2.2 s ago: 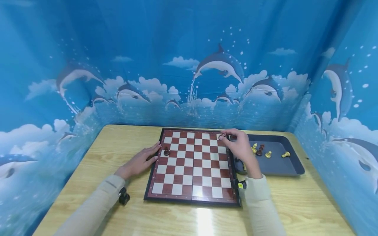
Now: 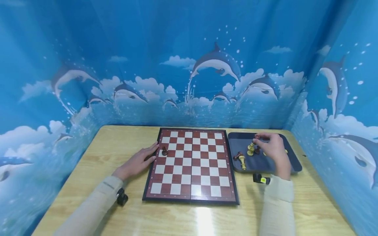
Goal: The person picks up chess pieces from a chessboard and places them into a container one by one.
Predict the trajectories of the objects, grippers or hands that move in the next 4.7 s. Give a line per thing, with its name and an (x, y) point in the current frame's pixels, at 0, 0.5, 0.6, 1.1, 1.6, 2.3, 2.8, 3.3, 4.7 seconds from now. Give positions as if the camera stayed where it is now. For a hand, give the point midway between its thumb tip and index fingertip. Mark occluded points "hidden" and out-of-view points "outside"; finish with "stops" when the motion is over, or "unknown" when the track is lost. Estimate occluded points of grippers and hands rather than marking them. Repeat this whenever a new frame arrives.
dark brown chess pawn: (256, 138) (242, 154) stops
right hand: (254, 138) (257, 139) (257, 139) (255, 137) (242, 136) (213, 140) (197, 144) (178, 145) (158, 147)

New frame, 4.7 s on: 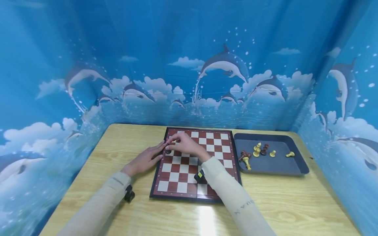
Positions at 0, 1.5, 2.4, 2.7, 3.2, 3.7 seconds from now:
dark brown chess piece: (168, 149) (223, 144) (253, 140) (259, 142) (263, 144) (265, 148)
right hand: (165, 146) (220, 140) (252, 137) (260, 138) (265, 139) (268, 137)

